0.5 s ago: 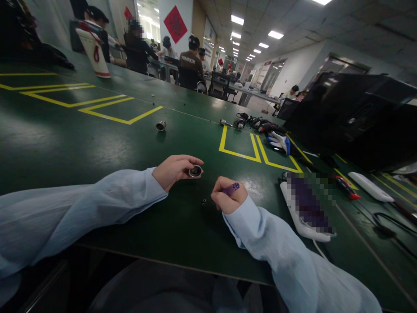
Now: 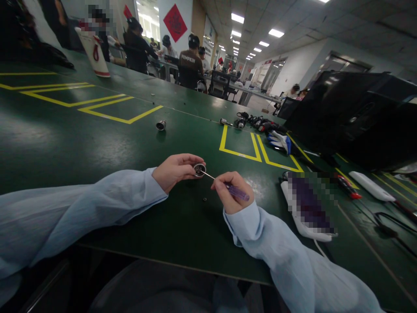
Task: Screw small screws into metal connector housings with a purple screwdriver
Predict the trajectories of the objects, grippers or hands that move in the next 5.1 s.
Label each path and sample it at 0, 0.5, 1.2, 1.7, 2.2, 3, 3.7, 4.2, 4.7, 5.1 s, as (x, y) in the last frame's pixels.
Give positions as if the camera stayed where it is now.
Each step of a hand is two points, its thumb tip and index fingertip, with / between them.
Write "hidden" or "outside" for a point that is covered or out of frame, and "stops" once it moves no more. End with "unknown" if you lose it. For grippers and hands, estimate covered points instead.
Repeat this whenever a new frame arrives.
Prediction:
purple screwdriver: (231, 189) (218, 197) (215, 199) (219, 199) (217, 195) (221, 202) (220, 202) (245, 186) (226, 204) (240, 185)
metal connector housing: (199, 170) (199, 171) (196, 172) (172, 136) (149, 123) (145, 120) (143, 126) (183, 166) (201, 186) (200, 184)
left hand: (198, 173)/(203, 162) (202, 173)/(204, 164) (201, 171)/(207, 167) (176, 135)/(175, 124) (152, 122)/(150, 109) (175, 137)/(177, 124) (152, 131)/(149, 125) (197, 172)/(189, 167) (209, 187)/(205, 188) (211, 189)/(205, 189)
right hand: (218, 183)/(216, 188) (208, 191)/(204, 193) (206, 191)/(202, 194) (207, 195)/(205, 195) (206, 191)/(204, 193) (208, 191)/(200, 188) (206, 192)/(199, 189) (229, 174)/(217, 181) (217, 195)/(214, 203) (226, 178)/(222, 186)

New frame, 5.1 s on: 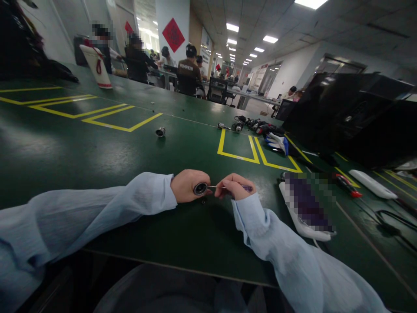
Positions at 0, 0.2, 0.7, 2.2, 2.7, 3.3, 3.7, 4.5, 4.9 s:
purple screwdriver: (236, 188) (234, 197) (235, 187) (233, 189) (232, 189) (232, 191) (232, 188) (228, 199) (228, 199)
metal connector housing: (200, 188) (201, 188) (199, 187) (198, 184) stops
right hand: (223, 182)/(219, 189) (219, 188)/(216, 198) (225, 182)/(221, 187) (223, 182)/(220, 188) (221, 183)/(218, 189) (219, 183)/(216, 189) (223, 182)/(219, 187) (215, 193)/(208, 199) (215, 192)/(209, 197)

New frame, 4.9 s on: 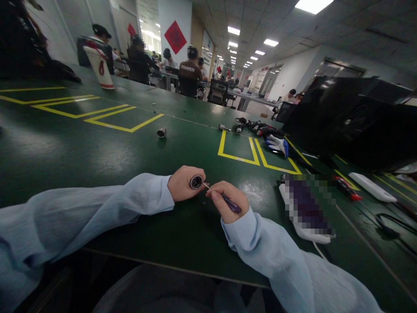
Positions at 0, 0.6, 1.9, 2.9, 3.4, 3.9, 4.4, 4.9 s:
purple screwdriver: (227, 200) (230, 198) (210, 172) (249, 146) (222, 156) (206, 219) (229, 195) (224, 199)
metal connector housing: (196, 182) (195, 180) (198, 171) (240, 150) stops
metal connector housing: (162, 133) (162, 133) (162, 133) (162, 133) (164, 137) (166, 140) (189, 177) (191, 182)
left hand: (209, 186)/(200, 187) (209, 189)/(201, 187) (199, 176)/(203, 165) (204, 175)/(204, 157) (174, 139)/(171, 127) (176, 144)/(170, 141) (202, 190)/(195, 177) (204, 187)/(196, 186)
right hand: (214, 193)/(208, 198) (216, 192)/(210, 198) (195, 179)/(202, 172) (244, 144)/(244, 143) (217, 161)/(216, 156) (195, 218)/(190, 217) (217, 187)/(214, 193) (211, 192)/(207, 198)

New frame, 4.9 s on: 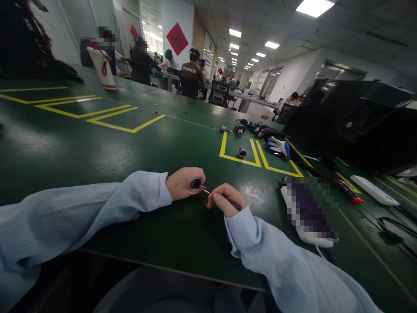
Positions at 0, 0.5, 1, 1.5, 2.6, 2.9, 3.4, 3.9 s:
right hand: (214, 194)/(211, 201) (215, 189)/(213, 195) (218, 188)/(215, 192) (214, 189)/(212, 195) (214, 191)/(210, 203) (219, 184)/(215, 194) (219, 186)/(213, 194) (215, 191)/(211, 202)

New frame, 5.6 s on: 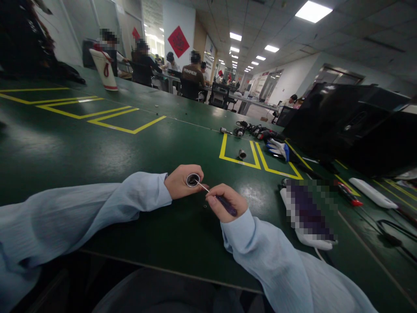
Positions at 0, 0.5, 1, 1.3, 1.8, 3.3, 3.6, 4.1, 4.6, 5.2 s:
purple screwdriver: (222, 200) (234, 205) (222, 192) (215, 188) (256, 160) (197, 192) (257, 154) (241, 170) (221, 189) (221, 189)
metal connector housing: (193, 180) (192, 179) (200, 185) (204, 187) (248, 159) (251, 160) (249, 159) (248, 162) (214, 190) (209, 190)
left hand: (209, 188)/(199, 185) (209, 187)/(199, 184) (206, 197)/(210, 179) (206, 197)/(217, 179) (211, 185)/(211, 158) (202, 183)/(209, 184) (202, 182)/(209, 181) (201, 182)/(209, 181) (205, 189)/(215, 181) (205, 190)/(212, 187)
right hand: (211, 197)/(209, 201) (223, 196)/(220, 208) (202, 194)/(209, 189) (201, 194)/(205, 188) (242, 158)/(250, 159) (193, 191)/(187, 191) (245, 158)/(247, 155) (243, 165)/(248, 162) (211, 196)/(215, 188) (207, 201)/(215, 189)

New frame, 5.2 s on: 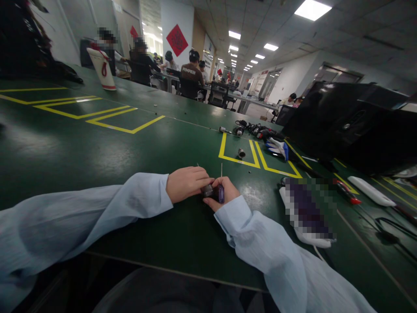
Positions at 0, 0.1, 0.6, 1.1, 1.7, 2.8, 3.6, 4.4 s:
purple screwdriver: (221, 189) (222, 191) (238, 184) (244, 187) (129, 264) (235, 183) (235, 186) (219, 199)
metal connector housing: (208, 190) (208, 192) (205, 188) (204, 178) (188, 150) (196, 170) (200, 173) (198, 176)
small screw: hidden hidden hidden (208, 199) (208, 199) (208, 199) (204, 180) hidden
left hand: (205, 190)/(211, 187) (205, 187)/(211, 187) (202, 183)/(209, 184) (200, 181)/(208, 172) (195, 160)/(189, 147) (201, 179)/(203, 164) (202, 180)/(206, 165) (204, 177)/(205, 170)
right hand: (207, 200)/(214, 189) (210, 202)/(214, 188) (227, 178)/(222, 179) (228, 175)/(233, 187) (124, 300)/(114, 290) (220, 180)/(221, 187) (223, 181)/(220, 185) (208, 195)/(203, 192)

